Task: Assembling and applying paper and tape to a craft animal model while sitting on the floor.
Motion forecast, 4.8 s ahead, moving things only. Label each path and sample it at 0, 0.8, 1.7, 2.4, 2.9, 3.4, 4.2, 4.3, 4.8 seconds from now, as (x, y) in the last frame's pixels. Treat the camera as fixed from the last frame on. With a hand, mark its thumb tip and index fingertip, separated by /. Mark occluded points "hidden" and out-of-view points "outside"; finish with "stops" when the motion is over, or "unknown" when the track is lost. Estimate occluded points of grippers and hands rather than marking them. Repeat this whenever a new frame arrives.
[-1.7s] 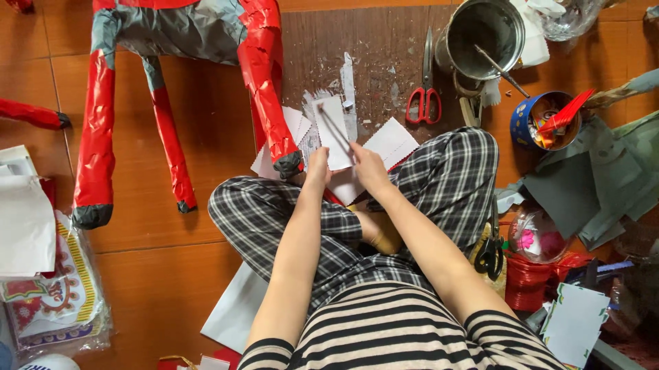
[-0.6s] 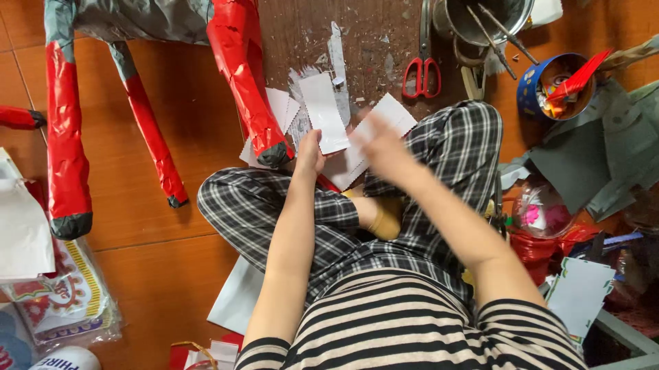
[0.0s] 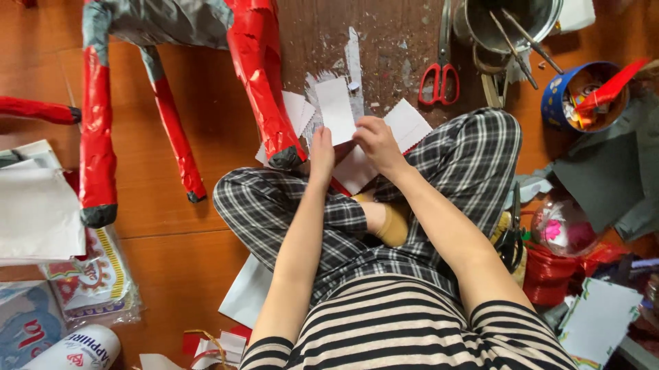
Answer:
red paper-covered horse model: (180, 21) outside outside outside outside outside outside stops
red paper strip with white back: (336, 110) (364, 115) hidden (354, 22) (360, 15) (366, 40) stops
left hand: (327, 132)/(330, 127) (226, 81)/(176, 33) (344, 152)/(306, 102) (352, 94)/(327, 48) (352, 27)/outside (340, 33)/outside (350, 46)/outside stops
right hand: (357, 142)/(354, 138) (386, 127)/(385, 123) (390, 197)/(380, 192) outside outside (434, 36)/(424, 23) (374, 101)/(362, 97) (379, 101)/(371, 98) (376, 98)/(373, 88)

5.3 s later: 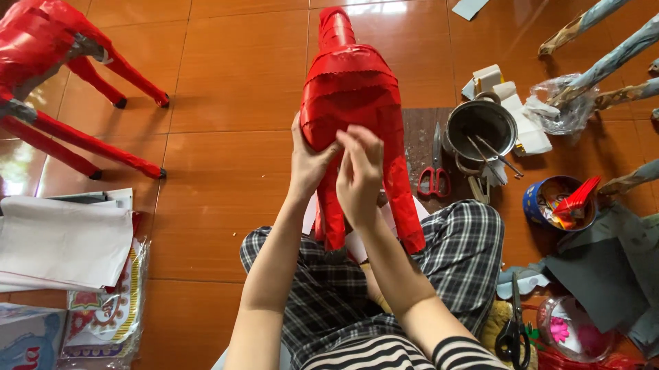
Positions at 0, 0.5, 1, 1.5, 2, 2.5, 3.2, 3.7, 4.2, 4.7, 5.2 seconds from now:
red paper-covered horse model: (351, 98) (352, 98) (353, 95) (350, 93) (343, 94) (341, 94) (313, 92) (310, 87) (322, 83) (324, 83) (333, 81)
red paper strip with white back: (358, 118) (360, 116) (358, 120) (354, 119) (346, 120) (343, 123) (336, 108) stops
left hand: (340, 142)/(302, 111) (343, 145)/(302, 109) (342, 143)/(305, 105) (342, 141)/(305, 105) (336, 141)/(303, 107) (337, 140)/(304, 107) (320, 145)/(317, 132) (314, 145)/(315, 138) (319, 126)/(317, 95) (284, 129)/(262, 101) (304, 190)/(321, 187)
right hand: (348, 146)/(342, 134) (362, 157)/(348, 132) (364, 177)/(356, 149) (350, 146)/(346, 135) (353, 131)/(349, 124) (332, 141)/(333, 138) (335, 140)/(332, 131) (343, 134)/(340, 129) (347, 129)/(339, 95) (398, 114)/(404, 77) (358, 114)/(350, 112)

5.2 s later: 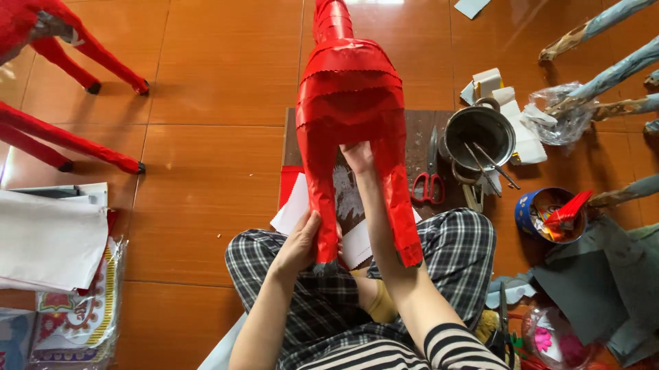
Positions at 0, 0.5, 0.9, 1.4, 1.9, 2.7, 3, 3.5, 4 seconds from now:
red paper-covered horse model: (350, 95) (377, 117) (382, 118) (402, 119) (386, 129) (377, 163) (329, 157) (79, 65) (94, 84)
left hand: (313, 211)/(330, 207) (333, 224)/(322, 210) (316, 213)/(293, 198) (323, 216)/(308, 204) (323, 213)/(309, 206) (322, 203)/(320, 166) (283, 189)/(285, 162) (95, 98)/(70, 83) (103, 76)/(99, 77)
right hand: (368, 126)/(360, 122) (353, 263)/(345, 229) (383, 328)/(370, 277) (407, 200)/(414, 189) (404, 196)/(411, 190) (379, 233)/(379, 231) (373, 239)/(371, 237) (368, 239)/(370, 235) (367, 242)/(368, 238)

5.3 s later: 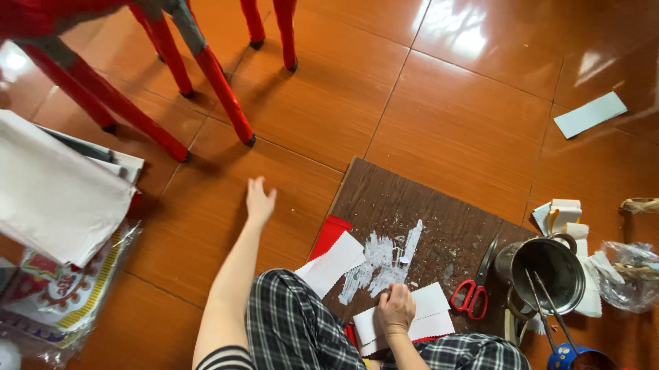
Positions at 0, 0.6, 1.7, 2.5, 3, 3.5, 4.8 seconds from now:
bamboo horse frame partly covered in grey paper: hidden hidden outside outside (411, 169) (412, 202) (385, 180)
left hand: (275, 188)/(261, 175) (376, 350)/(372, 338) (413, 351)/(407, 347) (476, 362)/(476, 323) (313, 253)/(310, 242) (324, 263)/(319, 239) (324, 255)/(322, 244)
right hand: (387, 290)/(390, 287) (385, 289)/(394, 285) outside outside (395, 355)/(403, 331) (409, 300)/(420, 284) (430, 287)/(438, 270)

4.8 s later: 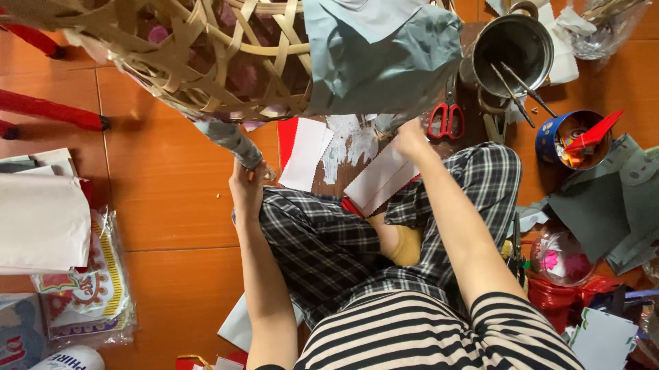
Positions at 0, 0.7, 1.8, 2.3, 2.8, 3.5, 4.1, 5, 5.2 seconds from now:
bamboo horse frame partly covered in grey paper: (299, 57) (284, 66) (397, 54) (331, 54) (324, 50) (327, 37) (330, 64) (333, 57) (342, 53)
left hand: (263, 162)/(256, 154) (263, 162)/(259, 152) (194, 115)/(156, 100) (357, 163)/(366, 161) (368, 167)/(374, 170) (380, 176)/(381, 158) (244, 127)/(220, 107) (252, 154)/(237, 147) (258, 155)/(223, 145)
right hand: (389, 135)/(389, 116) (387, 67)/(387, 56) (369, 146)/(380, 113) (366, 130)/(387, 139) (356, 50)/(378, 27) (359, 50)/(380, 16) (377, 163)/(374, 136) (365, 129)/(372, 108) (374, 141)/(380, 112)

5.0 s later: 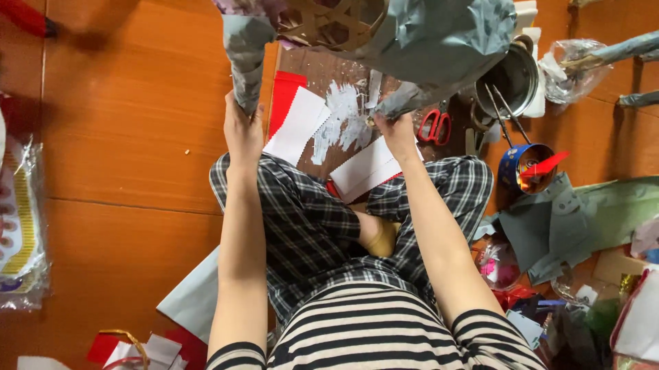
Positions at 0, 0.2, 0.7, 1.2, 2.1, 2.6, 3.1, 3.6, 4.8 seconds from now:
bamboo horse frame partly covered in grey paper: (376, 31) (387, 31) (383, 40) (363, 44) (353, 36) (360, 20) outside outside outside
left hand: (260, 103)/(246, 90) (269, 106)/(233, 82) (261, 105)/(239, 80) (259, 110)/(247, 83) (263, 109)/(252, 86) (275, 115)/(242, 85) (222, 88)/(176, 53) (270, 122)/(251, 97) (111, 312)/(114, 311)
right hand: (375, 116)/(388, 98) (379, 131)/(393, 104) (378, 134)/(382, 105) (371, 112)/(379, 98) (379, 120)/(383, 113) (377, 122)/(395, 101) (370, 145)/(372, 131) (375, 83)/(358, 88) (355, 112)/(352, 110)

